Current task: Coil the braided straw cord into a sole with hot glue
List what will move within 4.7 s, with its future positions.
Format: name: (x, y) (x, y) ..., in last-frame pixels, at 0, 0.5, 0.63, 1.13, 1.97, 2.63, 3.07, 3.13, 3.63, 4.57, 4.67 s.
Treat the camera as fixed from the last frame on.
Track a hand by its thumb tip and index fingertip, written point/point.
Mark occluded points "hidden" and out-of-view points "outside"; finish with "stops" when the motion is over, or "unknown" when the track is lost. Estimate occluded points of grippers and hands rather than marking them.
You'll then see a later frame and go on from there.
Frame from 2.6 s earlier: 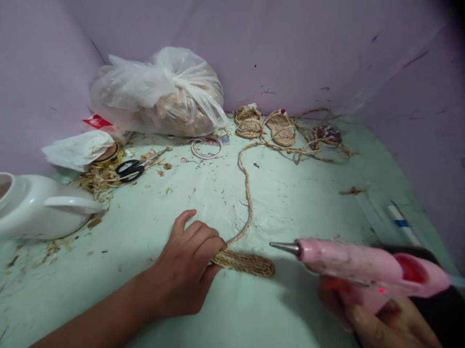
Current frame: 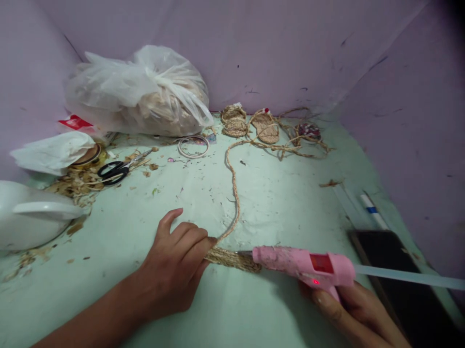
pink hot glue gun: (308, 268) (321, 274) (321, 276) (317, 271) (326, 279) (325, 281) (327, 280) (327, 280) (329, 281) (331, 269) (328, 269)
coiled straw sole: (230, 259) (231, 259) (231, 258) (232, 258) (233, 257) (231, 255) (232, 255) (231, 255) (228, 253) (218, 242) (216, 242)
left hand: (205, 255)/(218, 246) (203, 254)/(216, 247) (204, 252)/(217, 246) (206, 252)/(217, 245) (205, 250)/(216, 243) (206, 251)/(215, 244) (209, 252)/(216, 244) (208, 251)/(216, 243) (205, 251)/(214, 241) (192, 245)/(200, 225) (190, 243)/(195, 223)
right hand: (316, 301)/(300, 278) (325, 304)/(313, 286) (327, 302)/(316, 289) (321, 299)/(305, 284) (335, 305)/(316, 284) (336, 306)/(312, 283) (338, 303)/(315, 285) (337, 303)/(313, 282) (341, 304)/(322, 298) (339, 294)/(332, 302) (339, 295)/(326, 295)

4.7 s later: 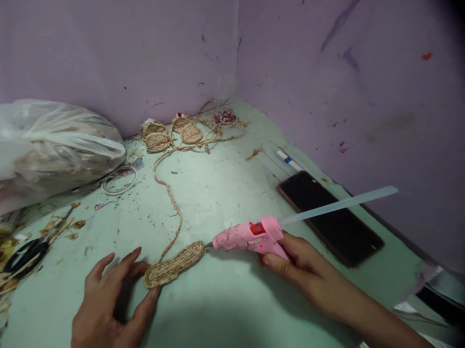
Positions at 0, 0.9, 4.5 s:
left hand: (145, 284)/(140, 262) (146, 284)/(139, 255) (150, 284)/(135, 252)

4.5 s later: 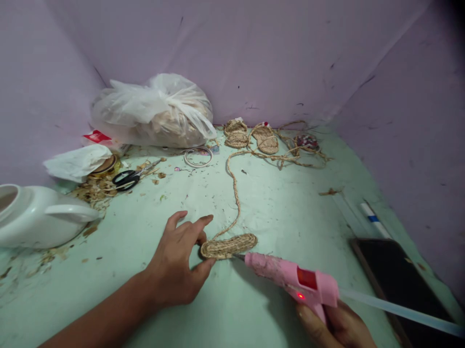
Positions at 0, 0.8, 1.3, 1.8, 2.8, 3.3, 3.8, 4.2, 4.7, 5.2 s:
pink hot glue gun: hidden (310, 209) (297, 208) stops
coiled straw sole: (229, 246) (224, 250) (223, 251) (220, 250) (225, 249) (232, 254) (231, 253) (224, 253) (226, 254) (231, 256)
braided straw cord: (236, 191) (236, 191) (236, 191) (252, 185) (252, 190) (251, 192) (250, 197) stops
left hand: (206, 251)/(212, 220) (204, 255)/(211, 228) (202, 263)/(211, 236) (202, 260)/(208, 240) (205, 267)/(215, 242) (213, 263)/(220, 246) (212, 261)/(218, 248) (214, 266)/(217, 254) (213, 269)/(222, 260) (221, 274)/(229, 260)

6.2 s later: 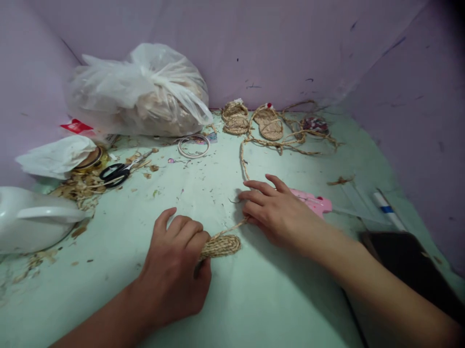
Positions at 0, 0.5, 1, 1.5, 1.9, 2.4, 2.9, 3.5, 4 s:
coiled straw sole: (218, 246) (206, 230) (183, 213) (174, 218) (159, 210) (183, 229) (197, 246) (202, 244) (199, 240)
braided straw cord: (245, 175) (248, 173) (236, 164) (226, 164) (221, 162) (229, 169) (229, 169) (243, 181) (258, 190)
left hand: (203, 257)/(210, 250) (194, 241)/(198, 231) (174, 223)/(175, 214) (167, 224)/(166, 215) (155, 217)/(150, 206) (175, 233)/(176, 224) (186, 255)/(191, 246) (189, 257)/(196, 247) (188, 251)/(193, 245)
right hand: (254, 212)/(249, 220) (247, 213)/(237, 221) (223, 194)/(216, 196) (254, 182)/(247, 179) (232, 141)/(233, 133) (302, 201)/(305, 193) (318, 204)/(315, 203) (235, 228)/(230, 234) (248, 241)/(242, 241)

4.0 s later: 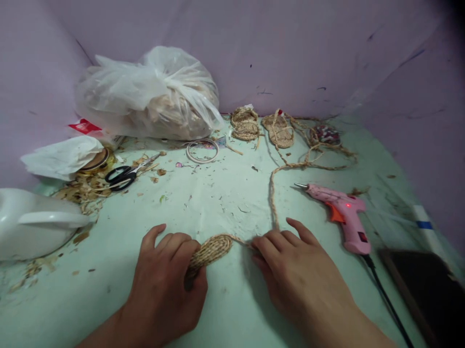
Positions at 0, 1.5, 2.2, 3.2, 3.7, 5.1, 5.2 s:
pink hot glue gun: (343, 207) (343, 207) (343, 207) (343, 208) hidden (286, 266) (287, 265)
coiled straw sole: (209, 252) (215, 252) (220, 251) (223, 250) stops
braided straw cord: (272, 200) (276, 212) (276, 212) (266, 217) stops
left hand: (198, 264)/(203, 257) (206, 264)/(207, 256) (214, 268)/(210, 265) (212, 270)/(211, 262) stops
right hand: (260, 255)/(253, 254) (253, 276)/(238, 270) (232, 263)/(237, 273) (336, 229)/(356, 240) unknown

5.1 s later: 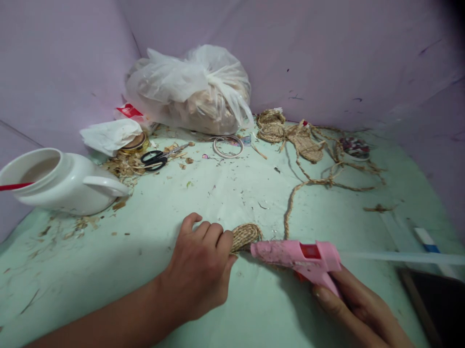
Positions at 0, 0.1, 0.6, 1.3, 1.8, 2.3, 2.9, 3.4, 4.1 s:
pink hot glue gun: (304, 260) (304, 260) (302, 261) (309, 258) (306, 259) (318, 259) (342, 244) (369, 184) (351, 187)
right hand: (313, 287)/(303, 255) (314, 287)/(303, 253) (310, 287)/(297, 255) (317, 286)/(303, 251) (315, 285)/(300, 252) (321, 285)/(306, 252) (338, 270)/(327, 266) (389, 182)/(359, 194) (254, 266)/(246, 218)

